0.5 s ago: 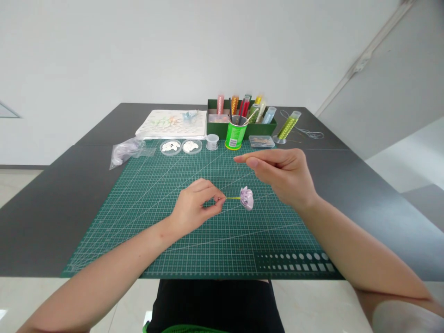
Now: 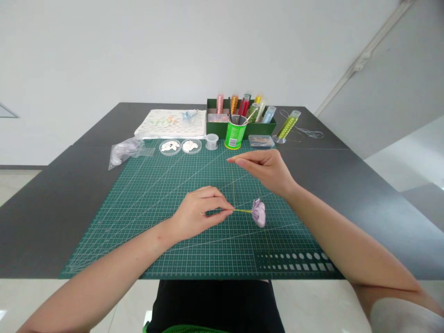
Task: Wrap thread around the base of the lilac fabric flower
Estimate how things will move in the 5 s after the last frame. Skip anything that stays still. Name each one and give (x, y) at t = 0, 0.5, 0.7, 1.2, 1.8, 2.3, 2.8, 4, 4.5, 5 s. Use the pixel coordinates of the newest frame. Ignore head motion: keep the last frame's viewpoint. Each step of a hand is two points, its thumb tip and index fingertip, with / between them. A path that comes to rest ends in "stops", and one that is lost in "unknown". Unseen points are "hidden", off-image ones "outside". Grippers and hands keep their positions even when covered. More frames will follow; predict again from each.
lilac fabric flower with green stem: (257, 213) (251, 196) (233, 171) (222, 162) (226, 169) (242, 197) (252, 214) (242, 186) (251, 206) (250, 208)
thin green thread: (234, 187) (224, 185) (219, 187) (208, 189) (214, 201) (225, 187) (228, 189) hidden (226, 189) (226, 190)
left hand: (231, 210)/(234, 213) (221, 197)/(223, 200) (205, 180)/(208, 185) (198, 173)/(199, 180) (204, 177)/(206, 182) (219, 197)/(218, 203) (226, 210)/(226, 215) (217, 192)/(216, 195) (225, 204)/(222, 212) (225, 204)/(221, 210)
right hand: (234, 161)/(226, 163) (224, 175)/(219, 177) (221, 184)/(218, 188) (219, 207)/(212, 211) (228, 226)/(223, 231) (234, 175)/(227, 179) (231, 168)/(223, 169) (221, 196)/(220, 198) (227, 173)/(220, 172) (237, 203)/(221, 200)

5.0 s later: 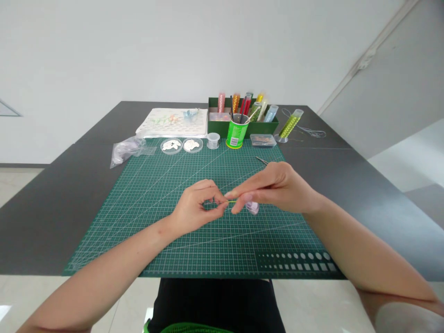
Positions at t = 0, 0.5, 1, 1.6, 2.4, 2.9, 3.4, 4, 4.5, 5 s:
lilac fabric flower with green stem: (252, 207) (251, 205) (255, 206) (243, 186) (238, 183) (234, 177) (233, 172) (233, 168) stops
thin green thread: (227, 189) (228, 190) (228, 191) (223, 195) (216, 202) hidden hidden hidden hidden hidden
left hand: (226, 203)/(222, 210) (226, 204)/(223, 211) (228, 205)/(227, 211) (217, 189)/(216, 196) (211, 185)/(212, 192) (209, 184)/(209, 190) (210, 183)/(210, 191) (215, 182)/(219, 193) (223, 187)/(223, 191) (223, 187)/(223, 190)
right hand: (239, 202)/(223, 199) (240, 195)/(228, 193) (227, 173)/(221, 176) (214, 206)/(215, 215) (230, 177)/(220, 162) (210, 188)/(204, 178) (215, 183)/(213, 183) (218, 183)/(214, 184) (221, 181)/(219, 184) (220, 182)/(221, 183)

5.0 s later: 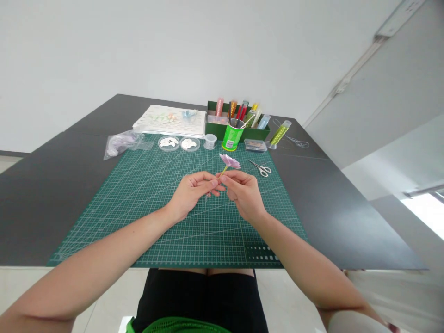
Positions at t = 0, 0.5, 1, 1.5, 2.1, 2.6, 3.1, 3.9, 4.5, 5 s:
lilac fabric flower with green stem: (230, 163) (227, 162) (216, 168) (215, 169) (224, 165) (229, 163) (228, 163) (229, 173) (246, 200) (251, 196)
thin green thread: hidden hidden hidden hidden hidden hidden hidden (219, 187) (230, 184) hidden
left hand: (221, 181)/(219, 185) (223, 183)/(220, 185) (218, 176)/(218, 178) (219, 178)/(217, 181) (219, 174)/(221, 183) (221, 182)/(220, 189) (217, 178)/(215, 185) (213, 179)/(213, 186) (225, 199)/(224, 203) (227, 197)/(227, 201)
right hand: (218, 176)/(218, 178) (218, 176)/(218, 177) (213, 184)/(214, 187) (212, 185)/(212, 187) (217, 180)/(217, 184) (220, 176)/(218, 179) (218, 179)/(217, 182) (224, 196)/(221, 198) (234, 170)/(228, 170) (226, 176)/(222, 177)

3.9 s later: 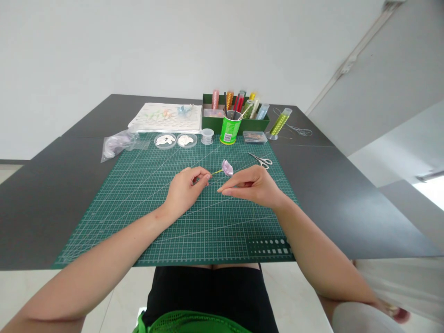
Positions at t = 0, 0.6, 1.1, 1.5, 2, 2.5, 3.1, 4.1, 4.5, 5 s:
lilac fabric flower with green stem: (227, 168) (245, 194) (249, 191) (233, 167) (226, 160) (230, 163) (233, 170) (224, 161) (218, 157) (224, 162)
thin green thread: (215, 183) (227, 180) hidden hidden hidden hidden hidden (209, 183) (210, 183) hidden
left hand: (210, 176)/(211, 182) (223, 194)/(223, 199) (224, 193)/(225, 197) (209, 177)/(212, 181) (206, 170)/(207, 177) (208, 172)/(209, 179) (211, 177)/(209, 186) (203, 173)/(205, 179) (201, 169)/(202, 175) (205, 174)/(206, 180)
right hand: (221, 192)/(218, 194) (230, 165)/(224, 165) (223, 172)/(219, 172) (211, 189)/(211, 192) (208, 186)/(202, 192) (228, 167)/(226, 169) (210, 183)/(200, 177) (203, 192)/(203, 182) (233, 190)/(216, 183) (219, 172)/(206, 169)

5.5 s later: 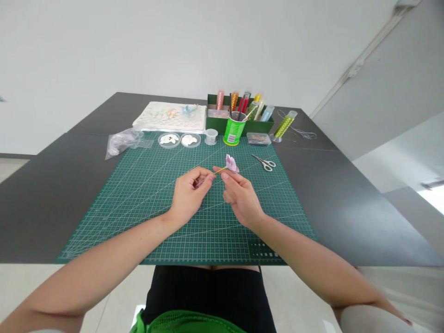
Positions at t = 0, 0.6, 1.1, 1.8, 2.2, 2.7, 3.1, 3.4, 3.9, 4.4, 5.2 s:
lilac fabric flower with green stem: (232, 164) (236, 164) (236, 164) (241, 169) (241, 173) (234, 163) (227, 162) (223, 162) (227, 183) (241, 200) (239, 176)
thin green thread: hidden hidden hidden hidden hidden hidden (210, 179) (212, 179) (220, 183) (227, 187) (243, 195)
left hand: (213, 176)/(213, 182) (222, 179)/(222, 183) (220, 176)/(221, 180) (223, 180)/(222, 186) (223, 183)/(223, 190) (218, 176)/(216, 182) (210, 172)/(208, 177) (207, 172)/(206, 178) (211, 185)/(210, 190) (219, 200)/(219, 205) (216, 183)/(216, 188)
right hand: (221, 173)/(213, 174) (224, 172)/(219, 177) (224, 173)/(219, 177) (221, 175)/(222, 180) (219, 179)/(223, 182) (219, 177)/(217, 183) (216, 185)/(210, 188) (218, 189)/(215, 189) (229, 179)/(225, 180) (230, 171)/(226, 174) (219, 178)/(221, 186)

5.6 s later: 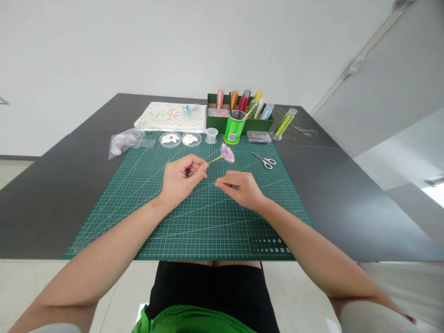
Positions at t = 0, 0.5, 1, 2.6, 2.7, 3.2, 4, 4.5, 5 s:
lilac fabric flower with green stem: (227, 154) (224, 156) (232, 174) (239, 170) (237, 166) (245, 166) (240, 167) (241, 167) (234, 162)
thin green thread: (212, 176) (212, 179) hidden (246, 195) (245, 193) (242, 194) (224, 194) (226, 199) (227, 204)
left hand: (206, 165)/(206, 170) (205, 166)/(205, 171) (214, 182)/(213, 187) (217, 177)/(218, 180) (215, 174)/(217, 177) (225, 177)/(223, 181) (222, 179)/(222, 182) (220, 181)/(221, 184) (215, 177)/(217, 182)
right hand: (217, 183)/(214, 188) (220, 192)/(217, 196) (234, 176)/(227, 179) (220, 180)/(224, 183) (218, 183)/(222, 186) (215, 186)/(217, 190) (243, 172)/(228, 167) (223, 182)/(208, 170) (238, 178)/(223, 167)

